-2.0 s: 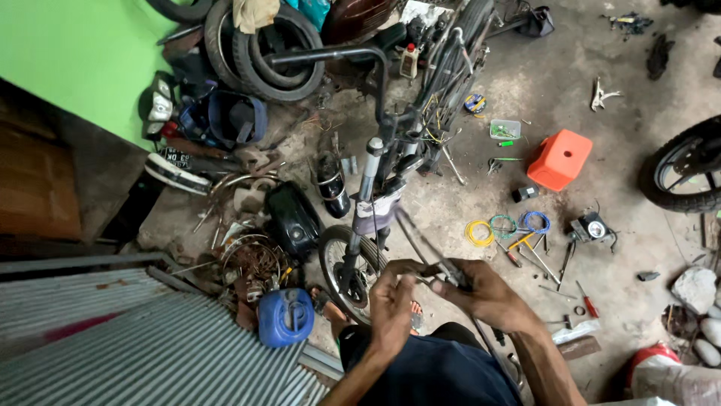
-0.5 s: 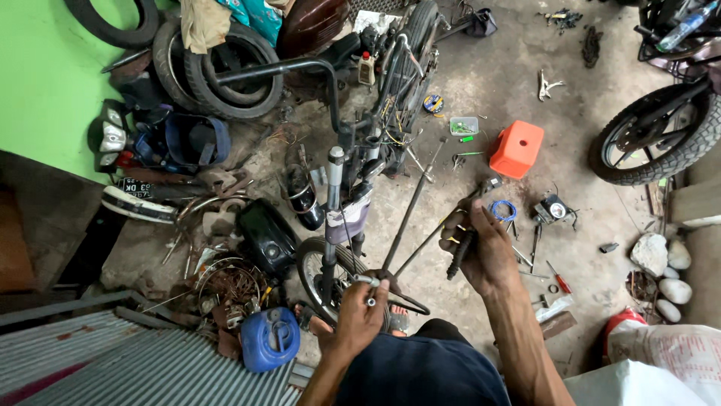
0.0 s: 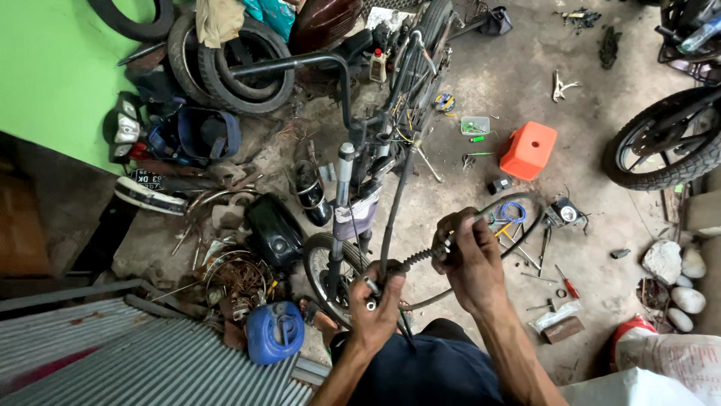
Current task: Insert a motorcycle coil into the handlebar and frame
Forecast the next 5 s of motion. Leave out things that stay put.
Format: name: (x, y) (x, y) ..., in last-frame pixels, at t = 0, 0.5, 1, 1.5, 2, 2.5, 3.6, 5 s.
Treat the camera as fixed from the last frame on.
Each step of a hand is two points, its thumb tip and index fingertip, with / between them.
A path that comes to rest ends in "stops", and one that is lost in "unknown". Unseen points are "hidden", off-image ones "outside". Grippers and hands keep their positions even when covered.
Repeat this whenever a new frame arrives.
long black control cable with ribbed rubber boot: (451, 291) (459, 300) (450, 231) (423, 331) (434, 330) (390, 330) (373, 332) (327, 368)
small metal socket wrench: (372, 293) (351, 285) (349, 292) (365, 282) (368, 282) (332, 291) (301, 295) (232, 301)
short thin black cable: (406, 327) (388, 331) (387, 328) (387, 326) hidden hidden hidden (264, 352)
left hand: (400, 278)/(396, 292) (385, 272)/(384, 281) (385, 278)/(367, 307) (404, 278)/(404, 271) (403, 270)/(397, 260) (369, 273)/(368, 268) (330, 277)/(327, 272) (269, 278)/(269, 292)
right hand: (464, 217)/(456, 232) (442, 248)/(439, 251) (439, 249)/(459, 260) (432, 278)/(425, 259) (442, 274)/(436, 260) (391, 284)/(383, 268) (349, 279)/(338, 263) (301, 303)/(307, 291)

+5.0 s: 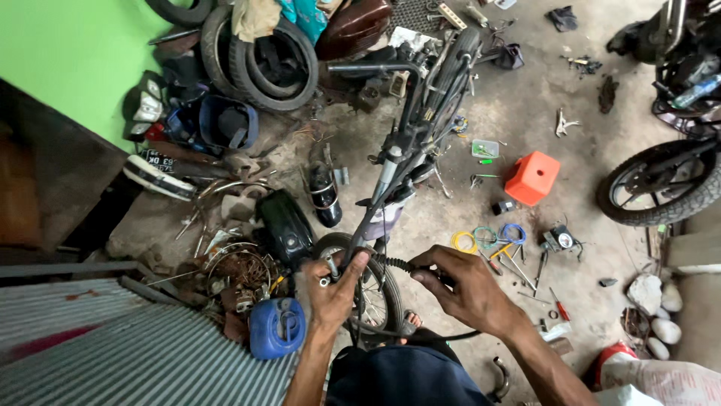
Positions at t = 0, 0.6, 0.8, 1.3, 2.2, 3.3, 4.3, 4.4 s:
long black control cable with ribbed rubber boot: (428, 337) (431, 346) (430, 344) (426, 335) (512, 325) (667, 314) (674, 304) (671, 303)
small metal socket wrench: (329, 273) (334, 280) (335, 270) (342, 265) (422, 260) (574, 259) (577, 264) (570, 264)
short thin black cable: (358, 321) (369, 331) (368, 325) (371, 319) (454, 311) (609, 294) (612, 293) (606, 291)
left hand: (366, 255)/(362, 268) (373, 263)/(376, 272) (373, 259)/(370, 265) (386, 244)/(375, 277) (457, 240)/(454, 250) (603, 242)/(600, 248) (607, 241)/(601, 246) (600, 242)/(591, 240)
right hand: (413, 277)/(413, 268) (417, 293)/(433, 272) (424, 281)/(424, 277) (423, 278)/(426, 276) (503, 268)/(515, 258) (649, 265)/(656, 246) (679, 252)/(661, 246) (674, 255)/(664, 248)

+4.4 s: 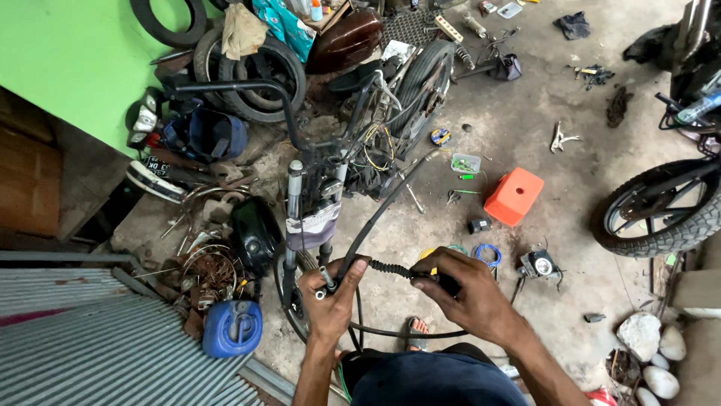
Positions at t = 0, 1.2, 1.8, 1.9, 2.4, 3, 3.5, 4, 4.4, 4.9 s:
long black control cable with ribbed rubber boot: (411, 335) (406, 311) (397, 313) (397, 317) (409, 328) (408, 329) (408, 326) (411, 330) (410, 334) (415, 344)
small metal socket wrench: (324, 284) (318, 280) (327, 281) (329, 280) (337, 274) (335, 278) (336, 280) (339, 282) stops
short thin black cable: (359, 316) (381, 295) (371, 299) (372, 299) (378, 300) (375, 305) (376, 307) (378, 308) (382, 314) (381, 318)
left hand: (363, 263)/(363, 262) (351, 267)/(327, 279) (363, 263)/(362, 275) (367, 262)/(369, 267) (374, 258)/(374, 274) (373, 262)/(373, 277) (371, 268)/(352, 282) (376, 266)/(376, 271) (376, 268)/(380, 279) (377, 270)/(361, 304)
right hand: (414, 283)/(414, 275) (427, 264)/(419, 262) (419, 276)/(423, 263) (431, 264)/(429, 267) (429, 275)/(434, 257) (428, 282)/(428, 267) (431, 282)/(425, 266) (437, 273)/(428, 273) (429, 292)/(436, 276) (432, 285)/(427, 277)

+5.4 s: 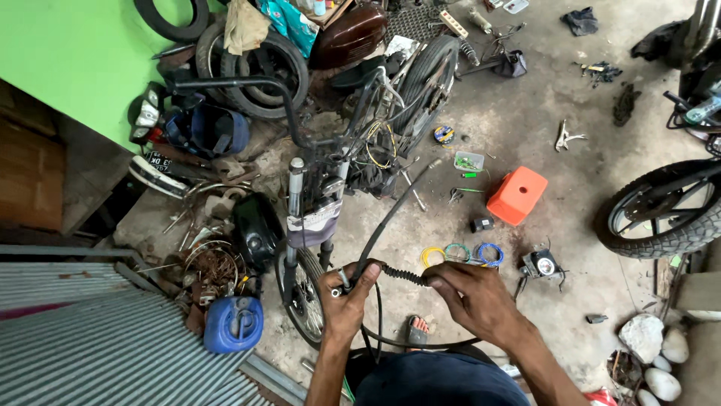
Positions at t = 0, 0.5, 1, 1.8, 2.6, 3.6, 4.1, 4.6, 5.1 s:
long black control cable with ribbed rubber boot: (415, 346) (412, 336) (413, 337) (418, 337) (415, 331) (400, 318) (430, 310) (487, 295) (489, 242)
small metal socket wrench: (341, 283) (341, 277) (344, 276) (348, 275) (347, 282) (325, 274) (353, 262) (408, 232) (445, 172)
short thin black cable: (380, 316) (379, 309) (385, 307) (387, 309) (384, 308) (372, 299) (395, 288) (445, 268) (453, 223)
left hand: (378, 267)/(371, 293) (377, 262)/(366, 289) (378, 261)/(364, 292) (383, 260)/(387, 272) (386, 271)/(386, 265) (359, 257)/(360, 263) (388, 248)/(374, 264) (443, 227)/(443, 233) (472, 164)/(475, 176)
right hand: (432, 281)/(428, 277) (425, 283)/(431, 269) (427, 277)/(423, 273) (426, 275)/(429, 266) (421, 279)/(425, 273) (438, 271)/(439, 259) (456, 273)/(466, 251) (534, 247)/(534, 255) (613, 221)/(617, 247)

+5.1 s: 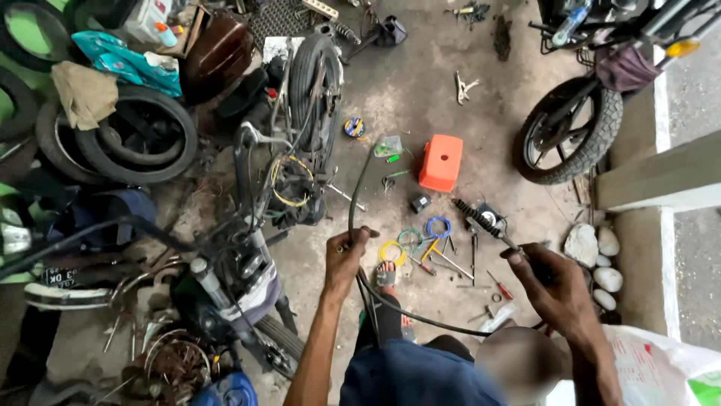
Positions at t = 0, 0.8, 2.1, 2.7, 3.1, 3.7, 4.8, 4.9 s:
long black control cable with ribbed rubber boot: (411, 316) (444, 178) (428, 204) (437, 203) (531, 176) outside outside outside
short thin black cable: (370, 310) (341, 230) hidden (379, 263) stops
left hand: (367, 230)/(376, 235) (389, 202)/(400, 183) (404, 176)/(406, 166) (440, 122)/(448, 116) (535, 97)/(541, 92) outside outside outside
right hand: (512, 257)/(524, 280) (485, 168)/(470, 157) (474, 156)/(454, 168) (515, 153)/(505, 155) (588, 126)/(584, 125) outside outside outside

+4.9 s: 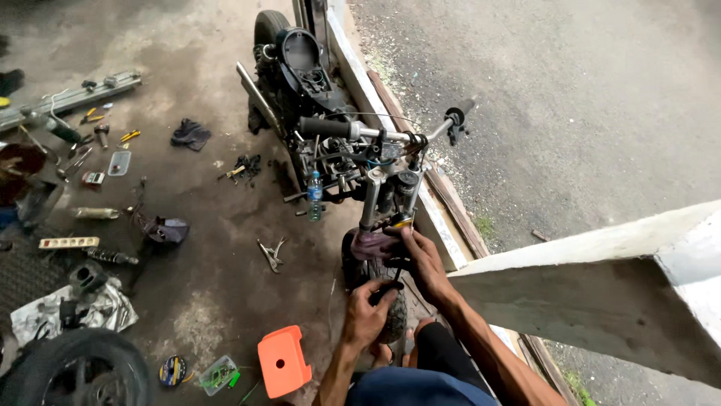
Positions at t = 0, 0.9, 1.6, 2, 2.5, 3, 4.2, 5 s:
long black control cable with ribbed rubber boot: (398, 274) (423, 222) (405, 213) (399, 223) (419, 248) (441, 285) (386, 218) (354, 191)
left hand: (395, 290)/(396, 284) (415, 234)/(412, 236) (391, 230)/(387, 230) (396, 229)/(392, 229) (364, 302)/(359, 295) (297, 319)/(287, 315) (328, 323)/(335, 336) (310, 309)/(325, 320)
right hand: (408, 228)/(383, 232) (455, 156)/(444, 156) (444, 163)/(439, 152) (437, 165)/(433, 155) (463, 149)/(457, 149) (485, 147)/(476, 145) (465, 144)/(462, 145) (450, 147)/(449, 143)

